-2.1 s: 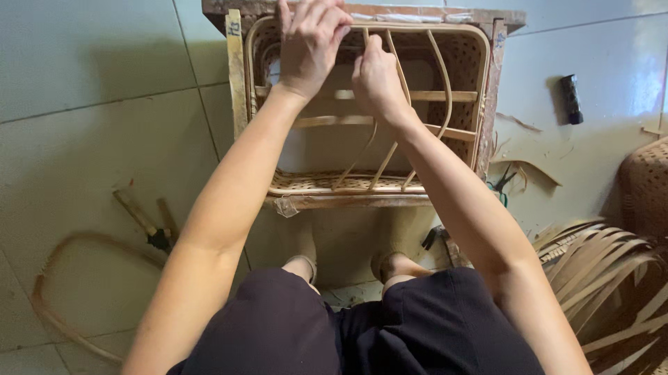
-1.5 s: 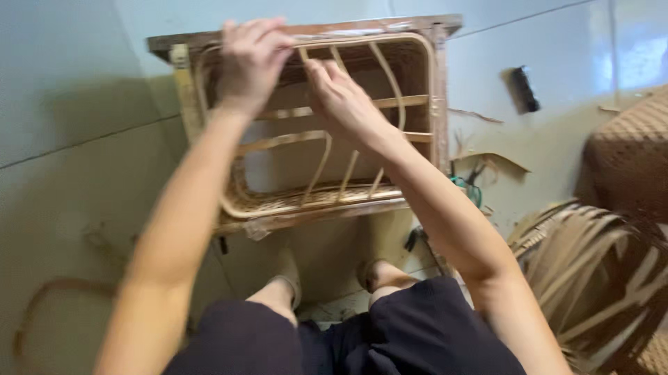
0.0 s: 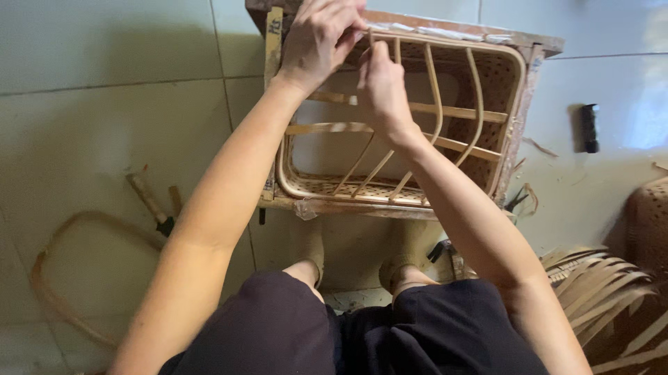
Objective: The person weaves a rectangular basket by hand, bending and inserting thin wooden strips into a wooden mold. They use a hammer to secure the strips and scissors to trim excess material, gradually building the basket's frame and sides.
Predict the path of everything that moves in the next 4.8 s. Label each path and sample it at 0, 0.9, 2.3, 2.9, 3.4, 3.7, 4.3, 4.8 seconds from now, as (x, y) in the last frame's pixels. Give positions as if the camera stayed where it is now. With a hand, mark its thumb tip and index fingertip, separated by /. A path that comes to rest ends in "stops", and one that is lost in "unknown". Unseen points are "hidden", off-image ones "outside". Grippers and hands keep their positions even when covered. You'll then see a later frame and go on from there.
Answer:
bent bamboo brace strip: (438, 120) (438, 120) (438, 120) (427, 140) (449, 146) (406, 156) (429, 170) (570, 203)
bent bamboo brace strip: (400, 123) (400, 123) (400, 123) (400, 123) (400, 123) (406, 131) (429, 169) (575, 207)
bent bamboo brace strip: (376, 123) (378, 125) (378, 125) (378, 125) (378, 125) (378, 125) (416, 169) (565, 203)
thin bamboo inner rim hoop: (386, 37) (393, 44) (403, 41) (394, 48) (397, 48) (394, 48) (390, 49) (408, 58)
left hand: (357, 33)/(355, 28) (338, 43)/outside (345, 35)/(352, 32) (351, 45)/(348, 40) (359, 41)/(350, 38) (357, 47)/(352, 43) (350, 47)/(349, 38) (378, 79)/(395, 53)
right hand: (367, 59)/(370, 60) (496, 37)/(501, 10) (489, 57)/(507, 29) (413, 77)/(422, 85) (436, 77)/(432, 83) (391, 81)/(404, 83) (431, 86)/(419, 102) (561, 153)/(573, 159)

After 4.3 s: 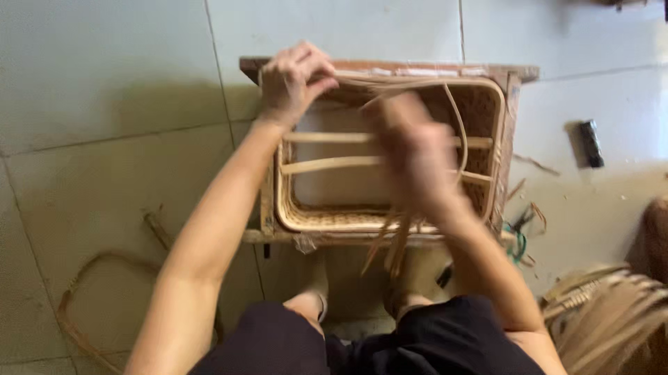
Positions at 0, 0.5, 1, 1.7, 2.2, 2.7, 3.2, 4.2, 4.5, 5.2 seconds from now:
bent bamboo brace strip: (464, 151) (464, 151) (464, 151) (516, 193) (545, 225) hidden hidden hidden hidden hidden
bent bamboo brace strip: (409, 193) (571, 214) (531, 218) hidden hidden hidden hidden hidden hidden hidden
bent bamboo brace strip: (405, 193) (577, 217) (537, 218) hidden hidden hidden hidden hidden hidden hidden
bent bamboo brace strip: (400, 193) (569, 214) (529, 218) hidden hidden hidden hidden hidden hidden hidden
green-handled scissors: (517, 231) (517, 231) (517, 231) (517, 231) (517, 231) (517, 231) (545, 240) (491, 85) (488, 86) (479, 88)
thin bamboo inner rim hoop: (371, 85) (389, 91) (387, 95) (384, 98) (389, 95) (383, 95) (388, 96) (388, 102) stops
left hand: (335, 88)/(332, 80) (364, 112)/(375, 88) (363, 109)/(375, 90) (382, 94)/(380, 94) (370, 112)/(382, 94) (366, 122)/(380, 87) (365, 122)/(383, 92) (373, 129)/(385, 97) stops
right hand: (407, 116)/(399, 131) (558, 164)/(572, 169) (522, 180)/(539, 170) (536, 114)/(522, 119) (557, 218)/(563, 215) (499, 233)/(531, 233) (535, 236)/(533, 231) (484, 100)/(496, 66) (484, 97)/(493, 67) (475, 99)/(479, 69)

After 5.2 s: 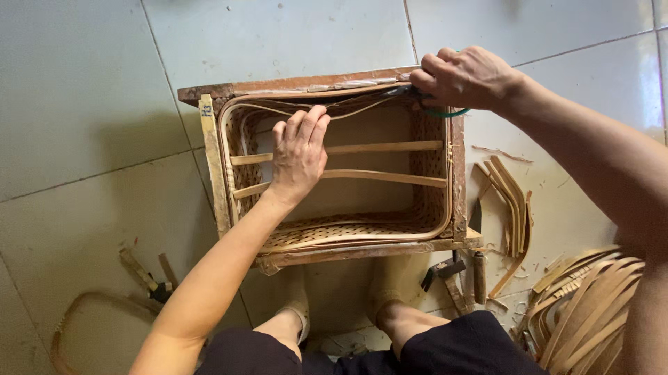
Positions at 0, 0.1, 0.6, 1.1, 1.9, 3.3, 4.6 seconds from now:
green-handled scissors: (416, 93) (415, 92) (407, 92) (397, 93) (391, 95) (384, 96) (360, 96)
right hand: (423, 100)/(422, 70) (422, 100)/(421, 70) (408, 99)/(408, 71) (399, 99)/(402, 67) (395, 88)/(400, 71) (392, 107)/(395, 71) (367, 89)/(371, 78)

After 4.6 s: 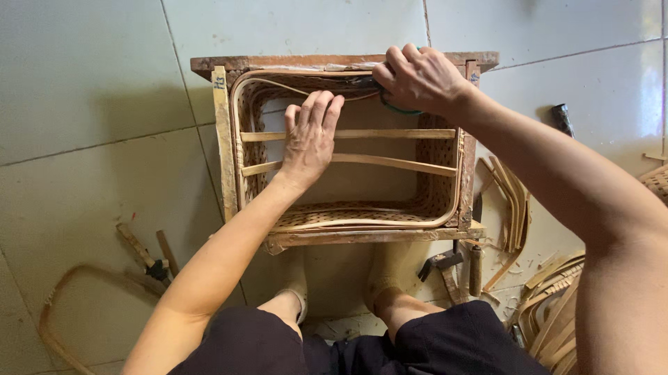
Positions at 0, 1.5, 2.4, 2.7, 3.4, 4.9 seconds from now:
green-handled scissors: (379, 83) (378, 92) (375, 98) (380, 96) (346, 88) (340, 88)
thin bamboo inner rim hoop: (342, 100) (336, 100) (341, 107) (342, 107) (336, 102) (323, 110)
left hand: (323, 126)/(338, 95) (318, 123)/(334, 97) (321, 137)/(333, 101) (323, 134)/(334, 101) (322, 133)/(332, 100) (326, 132)/(328, 118)
right hand: (386, 77)/(391, 65) (401, 96)/(400, 82) (388, 117)/(388, 75) (389, 114)/(394, 74) (354, 99)/(364, 71) (356, 93)/(352, 72)

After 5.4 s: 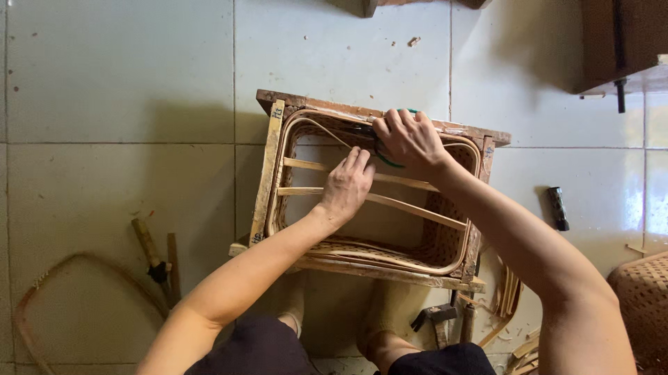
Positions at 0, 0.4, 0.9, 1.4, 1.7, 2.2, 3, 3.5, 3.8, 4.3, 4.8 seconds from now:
green-handled scissors: (374, 135) (375, 133) (368, 131) (366, 128) (363, 127) (361, 125) (375, 125) (369, 127) (371, 130) (369, 131) (366, 124)
right hand: (379, 142)/(385, 121) (380, 139)/(385, 119) (382, 133)/(381, 117) (374, 133)/(375, 112) (375, 130)/(372, 113) (372, 121)/(370, 109) (381, 142)/(387, 113) (374, 138)/(378, 112) (377, 136)/(382, 114) (376, 139)/(383, 115) (370, 130)/(377, 111)

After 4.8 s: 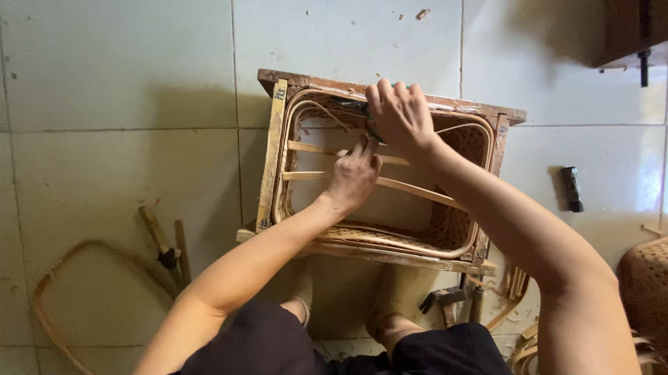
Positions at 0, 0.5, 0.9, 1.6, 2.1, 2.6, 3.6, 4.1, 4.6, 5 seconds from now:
bent bamboo brace strip: hidden hidden hidden (520, 260) (564, 221) (470, 195) (455, 188) stops
bent bamboo brace strip: hidden hidden hidden hidden hidden hidden hidden hidden (565, 223) (444, 186)
green-handled scissors: (367, 109) (465, 126) (505, 253) (464, 278) stops
thin bamboo inner rim hoop: (371, 139) (381, 134) (388, 122) (397, 124) (397, 124) (397, 124) (398, 113) (395, 111) (390, 120) (392, 120)
left hand: (373, 159)/(370, 147) (368, 138)/(377, 130) (386, 115)/(381, 117) (389, 274)/(398, 244) (390, 273)/(404, 249) (390, 276)/(402, 252) (418, 118)/(419, 114) (396, 120)/(402, 112) stops
right hand: (372, 116)/(379, 95) (460, 118)/(474, 112) (496, 256)/(507, 249) (511, 210)/(520, 207) (609, 153)/(601, 142) (469, 136)/(467, 133) (441, 143)/(449, 140) (495, 141)/(486, 141) (567, 186)/(557, 193) (456, 114)/(448, 114)

